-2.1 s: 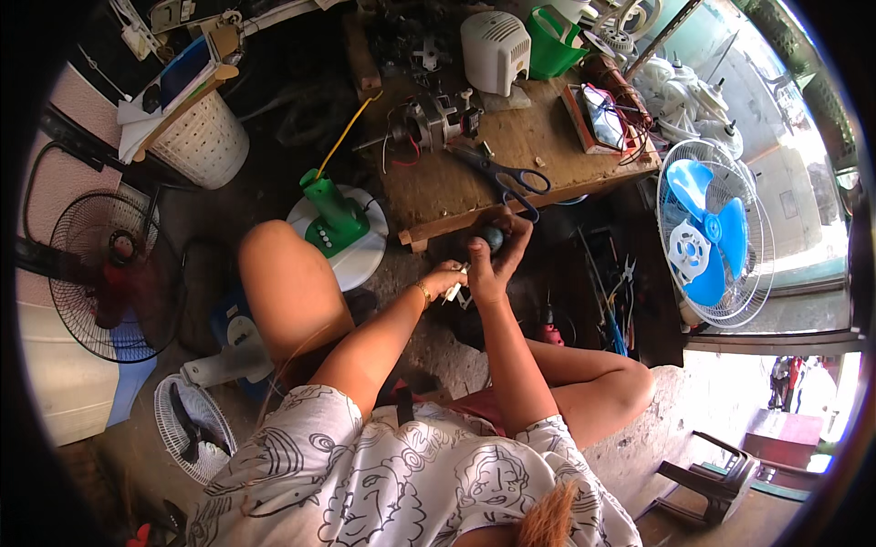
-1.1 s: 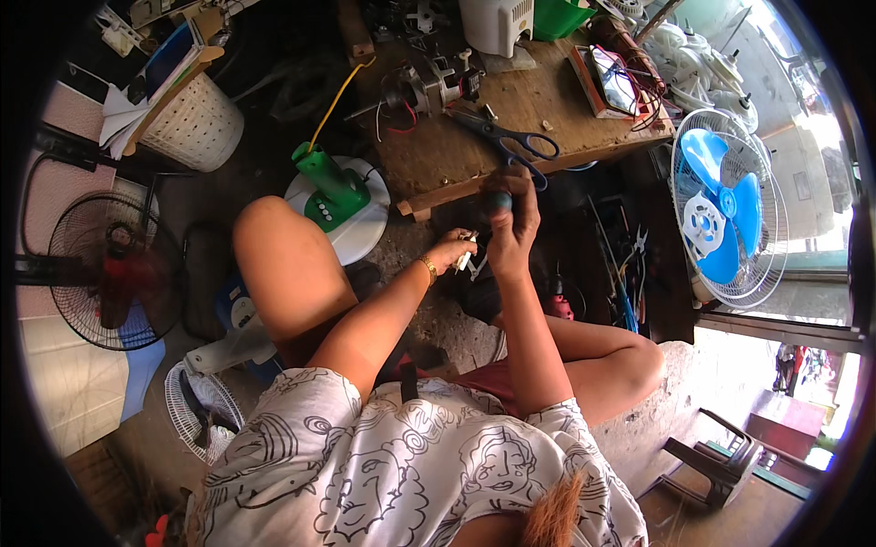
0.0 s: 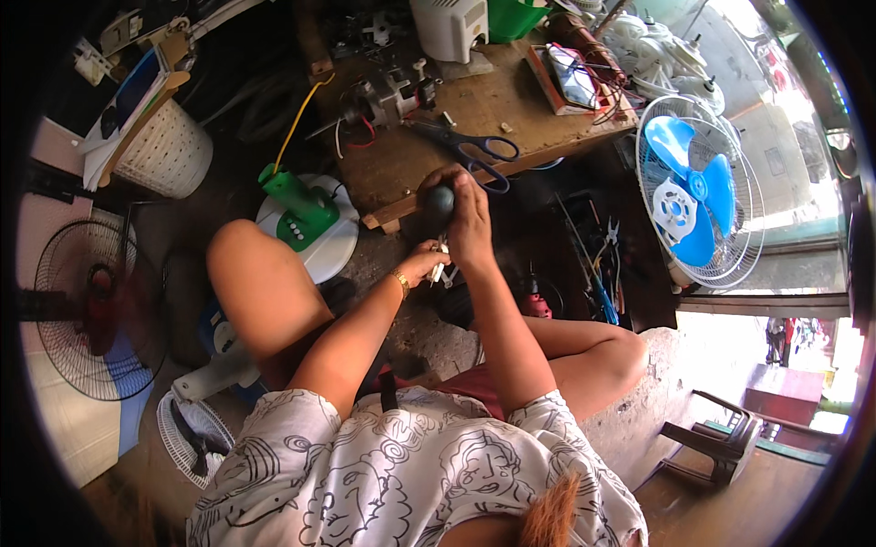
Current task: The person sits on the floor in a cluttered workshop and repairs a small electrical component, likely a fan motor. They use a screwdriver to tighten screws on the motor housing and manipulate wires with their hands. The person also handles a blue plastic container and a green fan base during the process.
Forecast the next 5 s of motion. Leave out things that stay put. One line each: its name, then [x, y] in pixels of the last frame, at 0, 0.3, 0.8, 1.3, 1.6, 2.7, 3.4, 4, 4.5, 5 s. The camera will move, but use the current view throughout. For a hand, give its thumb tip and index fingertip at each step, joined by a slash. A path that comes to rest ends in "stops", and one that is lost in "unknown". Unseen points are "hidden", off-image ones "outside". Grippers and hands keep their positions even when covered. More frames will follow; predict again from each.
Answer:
dark-handled screwdriver: [439, 209] [436, 204] [443, 201] [510, 265] [529, 287] hidden hidden hidden hidden hidden
cream plastic fan neck bracket: [439, 265] [430, 262] [434, 264] [449, 267] [463, 273] [441, 318] [338, 337] [346, 280] [318, 257] [313, 281]
left hand: [447, 257]/[447, 246] [443, 254]/[442, 245] [446, 258]/[443, 250] [466, 278]/[455, 255] [478, 285]/[464, 260] [450, 336]/[454, 320] [366, 357]/[305, 319] [334, 320]/[297, 252] [322, 286]/[310, 237] [309, 308]/[281, 255]
right hand: [455, 172]/[429, 178] [439, 195]/[435, 181] [445, 189]/[446, 177] [518, 271]/[528, 256] [554, 300]/[551, 285] [622, 287]/[624, 271] [447, 229]/[414, 207] [357, 307]/[351, 243] [320, 280]/[325, 244] [319, 298]/[324, 228]

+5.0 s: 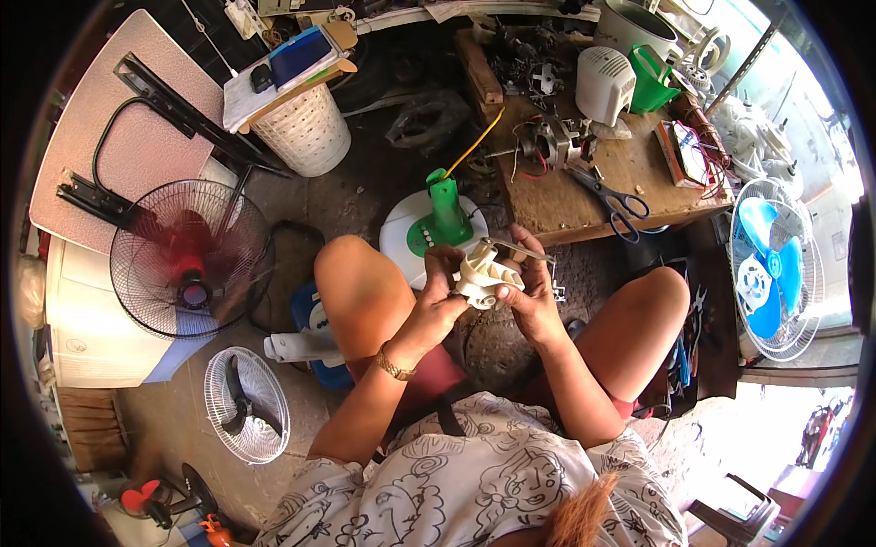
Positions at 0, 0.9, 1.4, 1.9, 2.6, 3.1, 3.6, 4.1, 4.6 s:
cream plastic fan neck bracket: [485, 276] [523, 264] [615, 232] [610, 248] [574, 244] [525, 212] [529, 201] [530, 194] [494, 190]
green and white fan base: [434, 234] [434, 234] [434, 234] [429, 235] [439, 250] [407, 271] stops
yellow sleeved wire: [475, 144] [475, 144] [475, 144] [475, 144] [511, 175] [476, 149] [463, 196] [468, 199] [528, 176]
left hand: [468, 300]/[456, 247] [479, 265]/[485, 259] [552, 207]/[560, 196] [453, 206]/[436, 186] [492, 211]/[487, 198] [450, 176]/[464, 167] [444, 204]/[447, 191] [462, 210]/[463, 202] [482, 186]/[473, 154]
right hand: [497, 289]/[505, 235] [546, 275]/[560, 230] [615, 248]/[643, 206] [609, 262]/[638, 216] [587, 250]/[596, 207] [535, 224]/[551, 177] [539, 210]/[555, 163] [529, 205]/[563, 156] [494, 209]/[511, 157]

